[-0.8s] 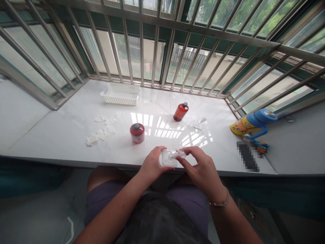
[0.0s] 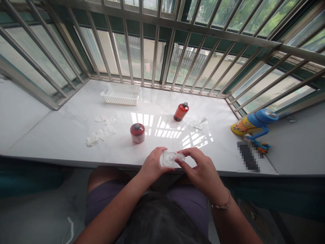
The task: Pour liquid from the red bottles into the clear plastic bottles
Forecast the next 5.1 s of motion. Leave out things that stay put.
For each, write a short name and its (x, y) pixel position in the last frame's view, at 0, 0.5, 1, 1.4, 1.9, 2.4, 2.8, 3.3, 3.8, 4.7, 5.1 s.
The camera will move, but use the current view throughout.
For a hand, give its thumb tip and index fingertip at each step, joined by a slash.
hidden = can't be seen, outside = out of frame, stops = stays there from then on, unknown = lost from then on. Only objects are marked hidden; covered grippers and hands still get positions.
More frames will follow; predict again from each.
clear square plastic bottle: (169, 160) (168, 160) (167, 159) (168, 160) (169, 160) (167, 159) (166, 158) (166, 158) (165, 156) (167, 157) (176, 148)
twisted white tissue: (178, 157) (179, 155) (181, 155) (179, 157) (180, 157) (181, 158) (182, 158) (180, 157) (173, 166) (99, 136) (103, 132)
left hand: (173, 170)/(167, 151) (173, 170)/(167, 150) (172, 169)/(165, 150) (171, 169)/(166, 150) (172, 169)/(166, 150) (171, 169)/(165, 150) (170, 168)/(163, 150) (170, 169)/(163, 148) (160, 167)/(164, 169) (99, 138)/(96, 134) (130, 127)/(130, 120)
right hand: (179, 158)/(179, 156) (178, 157)/(177, 155) (183, 158)/(183, 154) (178, 159)/(177, 155) (178, 158)/(177, 156) (182, 160)/(181, 156) (181, 159)/(180, 156) (180, 159)/(179, 155) (177, 175)/(175, 171) (166, 163)/(170, 147) (175, 152)/(181, 140)

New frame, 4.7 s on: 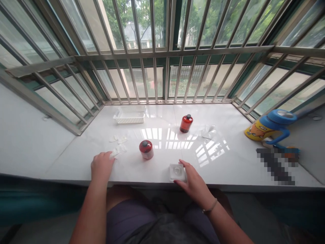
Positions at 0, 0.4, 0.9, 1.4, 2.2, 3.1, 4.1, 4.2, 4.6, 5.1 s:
clear square plastic bottle: (177, 172) (186, 162) (196, 155) (196, 155) (196, 156) (196, 156) (196, 156) (195, 156) (191, 159) (190, 161)
red bottle: (146, 150) (146, 150) (163, 152) (162, 153) (161, 153) (161, 152) (160, 151) (160, 151) (162, 158) (158, 165)
small black bottle cap: (145, 144) (145, 144) (160, 146) (161, 147) (160, 146) (159, 144) (138, 154) stops
left hand: (114, 157)/(112, 153) (140, 144)/(139, 137) (161, 146)/(163, 144) (165, 148)/(158, 144) (165, 147)/(157, 146) (162, 146)/(158, 142) (162, 161)/(154, 143) (166, 159)/(157, 142) (170, 164)/(160, 151) (168, 170)/(158, 154)
right hand: (178, 179)/(179, 161) (186, 166)/(190, 152) (193, 159)/(201, 148) (193, 160)/(201, 149) (193, 160)/(201, 149) (193, 160)/(201, 149) (193, 160)/(201, 149) (193, 160)/(201, 149) (190, 165)/(197, 153) (188, 166)/(196, 157)

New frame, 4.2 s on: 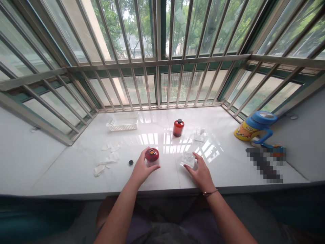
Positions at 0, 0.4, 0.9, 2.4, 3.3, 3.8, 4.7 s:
clear square plastic bottle: (188, 161) (184, 164) (183, 166) (178, 176) stops
red bottle: (152, 158) (154, 165) (151, 172) (156, 178) (157, 180) stops
left hand: (159, 165)/(150, 148) (162, 170)/(152, 157) (160, 177)/(150, 161) (160, 187)/(159, 168) (162, 192)/(158, 170) stops
right hand: (186, 164)/(193, 153) (183, 170)/(190, 157) (181, 171)/(189, 161) (178, 184)/(177, 166) (182, 184)/(172, 166) stops

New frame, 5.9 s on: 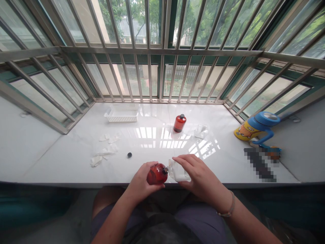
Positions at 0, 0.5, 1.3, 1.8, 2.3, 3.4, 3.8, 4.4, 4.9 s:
right hand: (184, 178)/(172, 160) (186, 177)/(173, 160) (187, 176)/(173, 159) (188, 175)/(173, 159) (187, 174)/(172, 159) (186, 172)/(172, 159) stops

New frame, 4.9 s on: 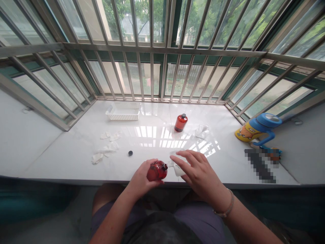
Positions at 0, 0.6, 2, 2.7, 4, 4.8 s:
red bottle: (157, 171) (157, 171) (156, 171) (157, 172) (160, 173) (162, 175)
left hand: (161, 182)/(157, 161) (161, 182)/(157, 160) (161, 182)/(157, 161) (163, 183)/(157, 162) (167, 186)/(160, 163) (169, 189)/(163, 164)
right hand: (187, 170)/(172, 158) (185, 167)/(171, 158) (180, 168)/(166, 160) (183, 172)/(173, 158) (181, 177)/(174, 155) (187, 180)/(177, 156)

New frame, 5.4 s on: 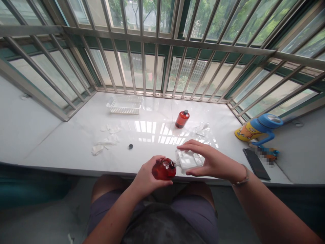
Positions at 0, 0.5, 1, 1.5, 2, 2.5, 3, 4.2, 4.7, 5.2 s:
right hand: (188, 173)/(177, 150) (188, 175)/(176, 149) (188, 175)/(176, 150) (188, 173)/(175, 149) (188, 173)/(175, 150) (188, 172)/(175, 149) (187, 172)/(174, 151) (188, 172)/(172, 152) (187, 173)/(170, 153) (183, 171)/(173, 148)

